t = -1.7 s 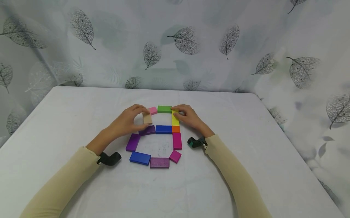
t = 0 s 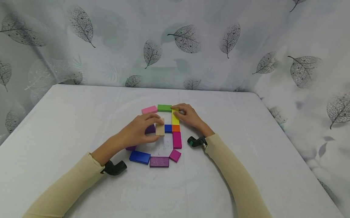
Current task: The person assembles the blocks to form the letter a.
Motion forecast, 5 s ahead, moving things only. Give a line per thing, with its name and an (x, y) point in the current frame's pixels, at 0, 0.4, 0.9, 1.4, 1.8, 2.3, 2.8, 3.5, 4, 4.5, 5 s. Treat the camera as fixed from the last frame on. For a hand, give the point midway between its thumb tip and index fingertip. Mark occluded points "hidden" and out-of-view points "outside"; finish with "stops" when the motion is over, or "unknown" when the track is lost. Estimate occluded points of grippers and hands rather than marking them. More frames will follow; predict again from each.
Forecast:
natural wood rectangular block: (160, 128) (162, 130) (166, 135) (171, 141) (174, 145) (178, 154) (182, 165) (182, 173) (183, 174) (186, 174) (189, 167)
left hand: (162, 132) (165, 135) (169, 139) (173, 145) (176, 149) (180, 158) (184, 169) (185, 177) (184, 173) (186, 173) (189, 166)

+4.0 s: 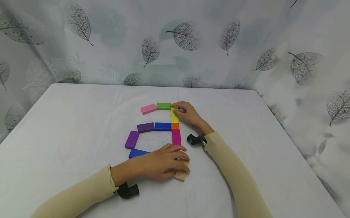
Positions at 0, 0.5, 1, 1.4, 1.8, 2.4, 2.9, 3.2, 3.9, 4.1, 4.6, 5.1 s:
natural wood rectangular block: (182, 172) (185, 172) (188, 165) (188, 164) (188, 163) stops
blue rectangular block: (138, 154) (138, 154) (138, 154) (138, 154) (138, 154) (138, 154) (138, 154) (138, 154) (138, 154) (136, 158) (132, 157) (131, 159)
left hand: (184, 171) (186, 171) (188, 164) (188, 163) (188, 162) (186, 160) (177, 155) (166, 155) (154, 159) (149, 159) (145, 159) (144, 161)

